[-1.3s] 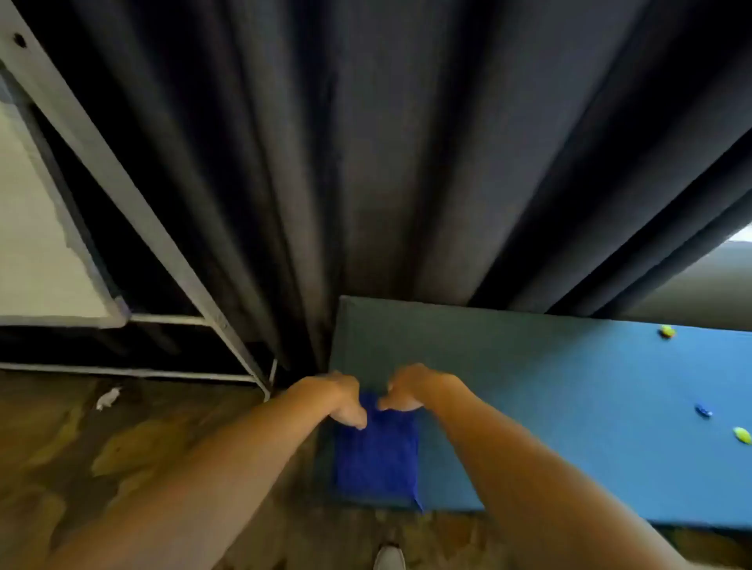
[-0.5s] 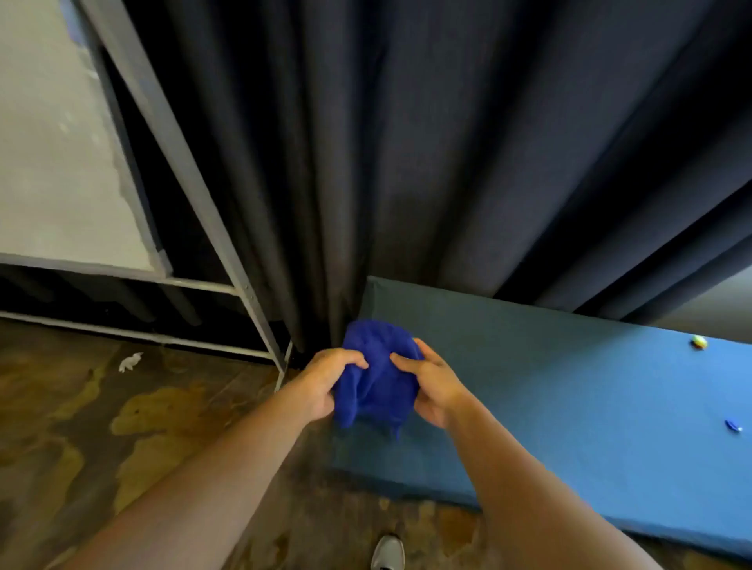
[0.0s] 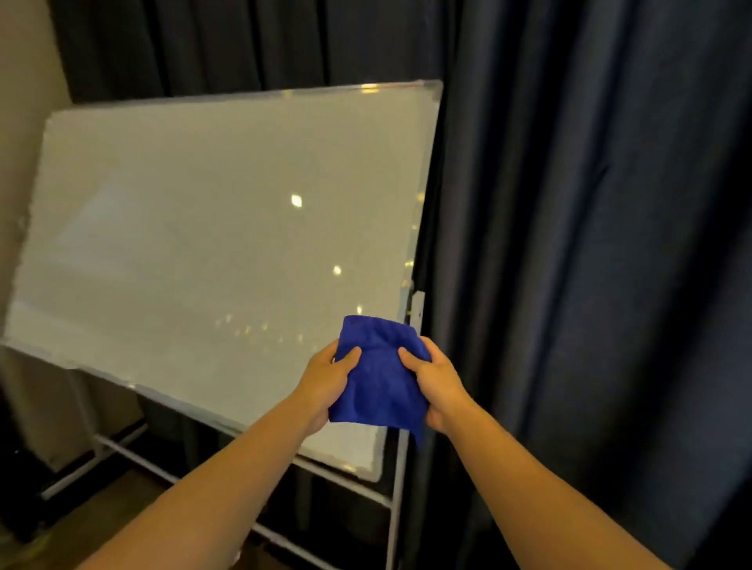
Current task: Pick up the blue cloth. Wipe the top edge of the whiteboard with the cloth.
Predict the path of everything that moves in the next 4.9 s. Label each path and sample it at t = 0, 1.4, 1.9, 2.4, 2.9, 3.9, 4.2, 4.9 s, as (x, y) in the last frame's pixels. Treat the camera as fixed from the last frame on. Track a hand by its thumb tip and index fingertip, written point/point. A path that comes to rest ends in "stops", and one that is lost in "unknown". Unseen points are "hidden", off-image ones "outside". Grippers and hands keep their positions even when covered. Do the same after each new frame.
blue cloth: (380, 373) (256, 114) (246, 103) (242, 97) (274, 95) (312, 97) (296, 98) (383, 93)
left hand: (360, 349)/(368, 342) (249, 94)/(256, 91) (247, 84)/(248, 86) (249, 78)/(249, 97) (255, 83)/(252, 102) (265, 83)/(263, 101) (282, 82)/(277, 96) (326, 80)/(322, 94)
right hand: (399, 351)/(394, 339) (273, 94)/(272, 84) (266, 91)/(250, 60) (235, 104)/(246, 76) (267, 92)/(278, 71) (308, 81)/(323, 76) (291, 83)/(310, 98) (386, 79)/(393, 82)

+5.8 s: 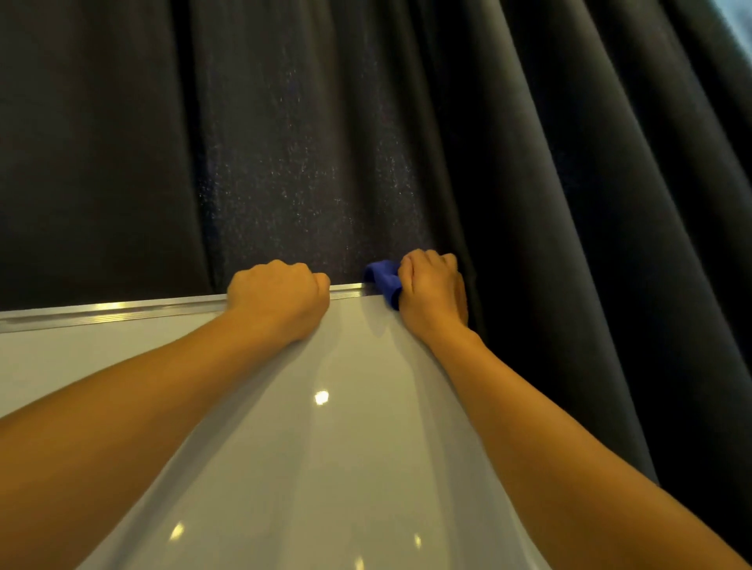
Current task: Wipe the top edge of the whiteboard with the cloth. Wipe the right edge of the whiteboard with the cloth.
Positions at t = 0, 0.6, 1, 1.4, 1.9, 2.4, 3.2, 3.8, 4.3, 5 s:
blue cloth: (394, 283) (451, 298) (539, 533) outside outside outside outside outside outside hidden
left hand: (308, 275)/(302, 301) (387, 284)/(380, 274) (524, 399)/(484, 390) (612, 533)/(569, 507) outside/(583, 551) outside outside outside outside unknown
right hand: (407, 277)/(409, 276) (448, 277)/(450, 296) (542, 530)/(541, 528) outside/(618, 547) outside outside outside outside outside unknown

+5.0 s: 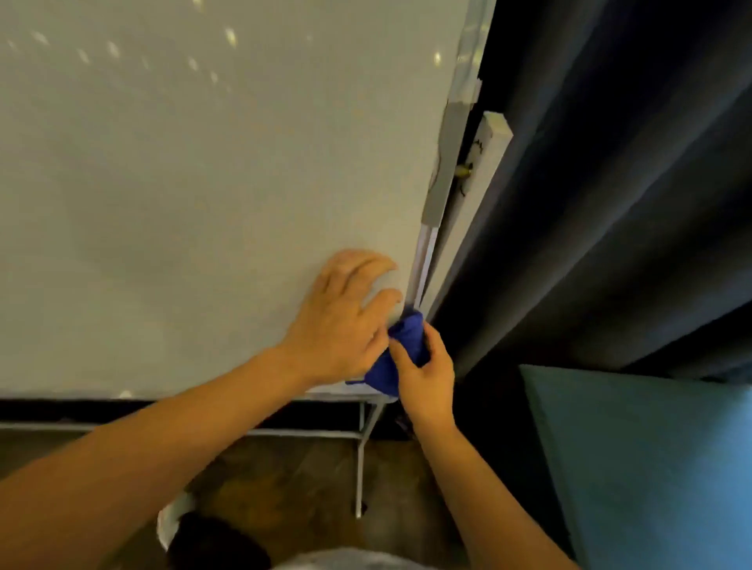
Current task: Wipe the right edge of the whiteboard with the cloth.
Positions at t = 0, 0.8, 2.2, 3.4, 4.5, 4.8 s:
blue cloth: (396, 355) (418, 489) (156, 482) (124, 497) (106, 485) (57, 449)
left hand: (378, 321)/(388, 294) (281, 478)/(170, 518) (261, 437)/(241, 428) (214, 517)/(255, 470) (185, 471)/(228, 460) (140, 428)/(186, 425)
right hand: (391, 343)/(407, 322) (405, 471)/(404, 434) (227, 502)/(190, 515) (167, 539)/(170, 495) (176, 519)/(153, 497) (103, 486)/(86, 473)

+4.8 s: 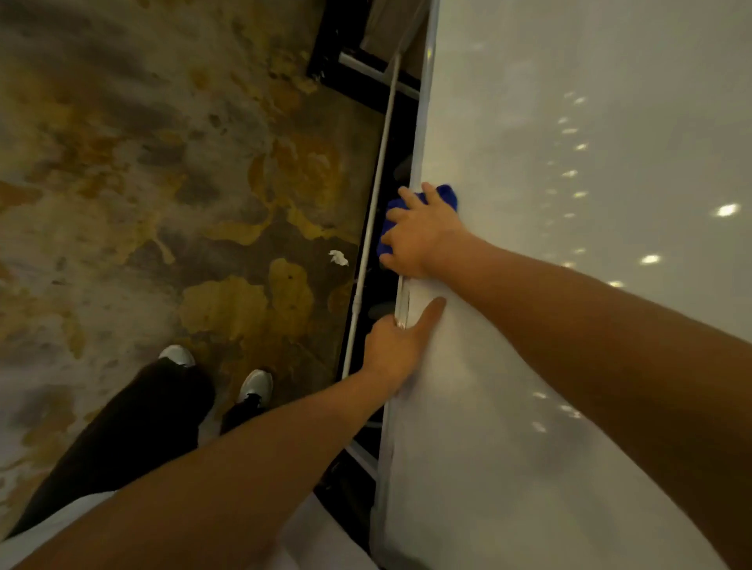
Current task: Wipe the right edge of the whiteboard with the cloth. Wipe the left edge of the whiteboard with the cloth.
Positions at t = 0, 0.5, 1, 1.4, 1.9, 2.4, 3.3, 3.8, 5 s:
blue cloth: (415, 216) (419, 171) (425, 98) (426, 53) outside outside outside outside outside
left hand: (440, 294)/(426, 321) (448, 227)/(438, 255) (455, 159)/(444, 161) (465, 78)/(451, 119) outside/(442, 83) outside/(458, 11) outside outside outside
right hand: (380, 252)/(387, 234) (381, 214)/(387, 181) (398, 128)/(396, 127) (413, 86)/(396, 83) outside/(410, 7) outside outside outside outside

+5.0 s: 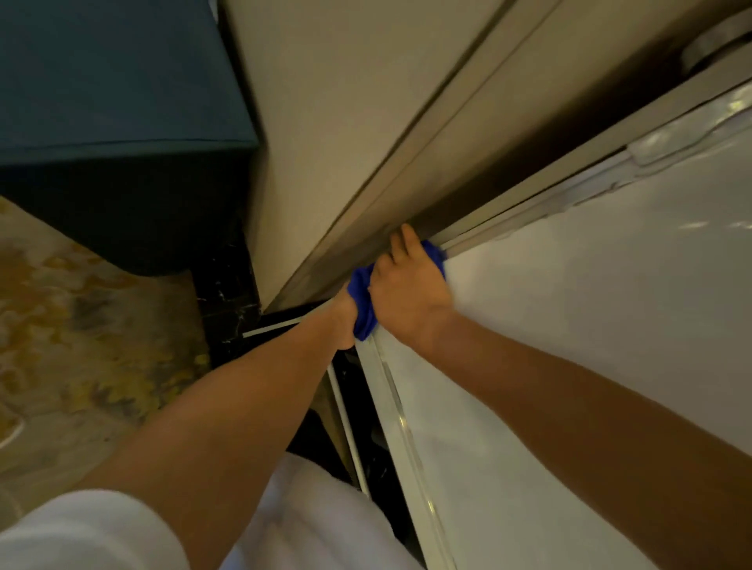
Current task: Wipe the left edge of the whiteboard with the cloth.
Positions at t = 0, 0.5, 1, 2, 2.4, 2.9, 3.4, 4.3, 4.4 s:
blue cloth: (388, 288) (431, 264) (569, 235) (750, 171) outside outside hidden hidden hidden
right hand: (383, 301)/(393, 271) (412, 266)/(425, 238) (532, 261)/(548, 189) (672, 160)/outside outside outside unknown

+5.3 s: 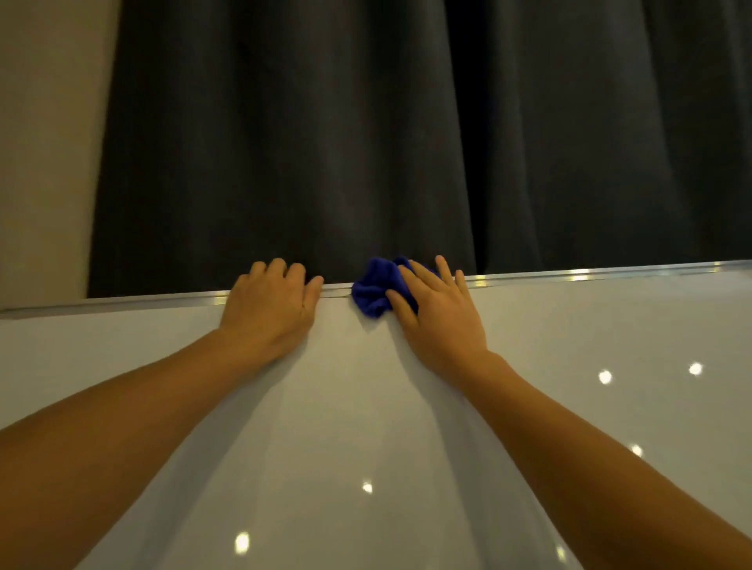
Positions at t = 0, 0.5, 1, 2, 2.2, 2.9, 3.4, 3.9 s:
blue cloth: (385, 287) (460, 280) (521, 270) (678, 259) (710, 259) outside outside outside
left hand: (316, 276)/(300, 290) (413, 287)/(397, 279) (479, 283)/(471, 276) (673, 260)/(643, 272) (682, 261)/(652, 273) outside/(728, 271) outside outside
right hand: (391, 291)/(398, 263) (474, 280)/(472, 258) (499, 290)/(487, 257) (698, 242)/(679, 259) (720, 252)/(696, 238) outside outside outside

